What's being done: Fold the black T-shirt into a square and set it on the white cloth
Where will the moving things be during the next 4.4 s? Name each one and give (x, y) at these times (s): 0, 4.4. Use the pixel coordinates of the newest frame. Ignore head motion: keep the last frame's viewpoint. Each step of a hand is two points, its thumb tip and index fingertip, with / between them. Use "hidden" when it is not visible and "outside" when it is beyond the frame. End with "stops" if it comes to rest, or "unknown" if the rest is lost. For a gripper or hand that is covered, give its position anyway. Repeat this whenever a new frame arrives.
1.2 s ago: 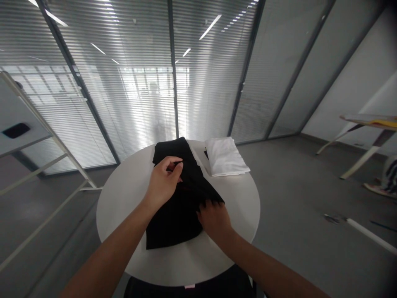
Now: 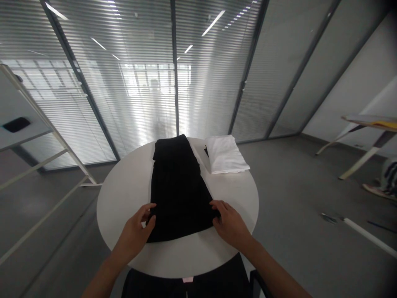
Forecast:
black T-shirt: (179, 190) (177, 173)
left hand: (155, 214)/(156, 209) (162, 144)/(161, 143)
right hand: (221, 217)/(211, 206) (186, 142)/(187, 144)

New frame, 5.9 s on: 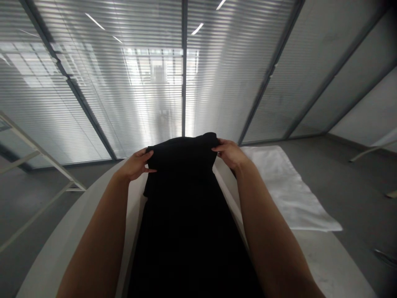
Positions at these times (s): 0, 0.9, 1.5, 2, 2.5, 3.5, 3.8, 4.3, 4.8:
black T-shirt: (186, 215) (189, 232) (186, 244) (186, 249) (188, 248) (189, 252) (189, 252) (189, 249) (188, 252)
left hand: (154, 153)/(155, 152) (147, 178)/(150, 184) (172, 198)/(172, 182) (165, 193)/(162, 179) (147, 178)/(144, 174) (154, 180)/(149, 184) (153, 183)/(150, 182) (148, 171)/(145, 167) (142, 168)/(139, 163)
right hand: (213, 149)/(210, 141) (225, 179)/(218, 177) (189, 201)/(189, 183) (200, 191)/(202, 178) (212, 170)/(212, 164) (209, 179)/(211, 173) (210, 175)/(211, 169) (217, 162)/(217, 159) (223, 159)/(223, 154)

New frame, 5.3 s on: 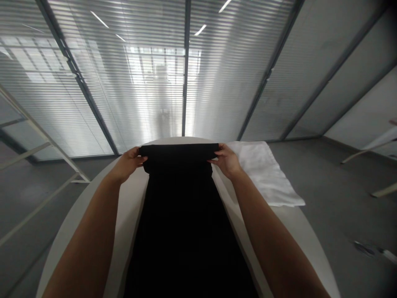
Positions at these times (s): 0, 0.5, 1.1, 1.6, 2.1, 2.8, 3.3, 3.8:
black T-shirt: (184, 215) (184, 224) (184, 232) (183, 240) stops
left hand: (149, 158)/(148, 153) (145, 173)/(143, 168) (157, 172)/(158, 175) (171, 191)/(169, 179) (157, 184)/(158, 177) (150, 179)/(148, 176) stops
right hand: (216, 153)/(216, 148) (224, 170)/(215, 168) (202, 176)/(196, 174) (192, 194)/(193, 179) (192, 189)/(193, 177) (202, 180)/(209, 172) stops

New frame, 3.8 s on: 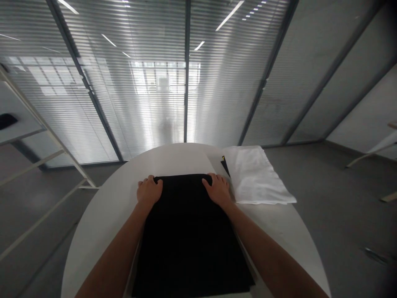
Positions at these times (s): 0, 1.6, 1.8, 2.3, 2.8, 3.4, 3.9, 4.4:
black T-shirt: (188, 233) (188, 230) (189, 228) (186, 206) (186, 190) (188, 205) stops
left hand: (159, 181)/(154, 179) (162, 181)/(161, 184) (162, 178)/(160, 178) (157, 169)/(154, 167) (152, 179)/(151, 174) (170, 177)/(171, 171) (183, 190)/(178, 178) (172, 184)/(165, 180)

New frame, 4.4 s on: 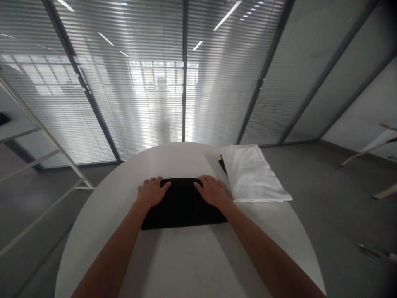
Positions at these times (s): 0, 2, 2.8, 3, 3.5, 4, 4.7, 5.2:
black T-shirt: (184, 204) hidden (258, 170) stops
left hand: (169, 182)/(162, 178) (145, 197)/(143, 189) (178, 216)/(176, 198) (178, 216)/(176, 198) unknown

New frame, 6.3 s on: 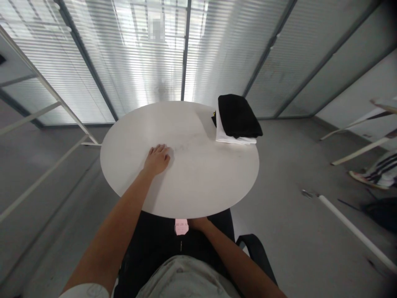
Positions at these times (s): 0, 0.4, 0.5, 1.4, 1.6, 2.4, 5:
black T-shirt: (238, 117) (238, 117) (238, 117) (238, 117) (238, 117) (237, 117) (169, 178)
left hand: (168, 155)/(169, 148) (168, 155)/(169, 148) (168, 155)/(169, 148) (168, 156)/(169, 148) (167, 156)/(169, 148) (167, 156)/(170, 149) (126, 114)/(125, 119)
right hand: (183, 217)/(183, 210) (188, 209)/(183, 203) (190, 210)/(184, 204) (210, 151)/(207, 144) (207, 156)/(204, 150) (250, 126)/(258, 127) (168, 127)/(164, 127)

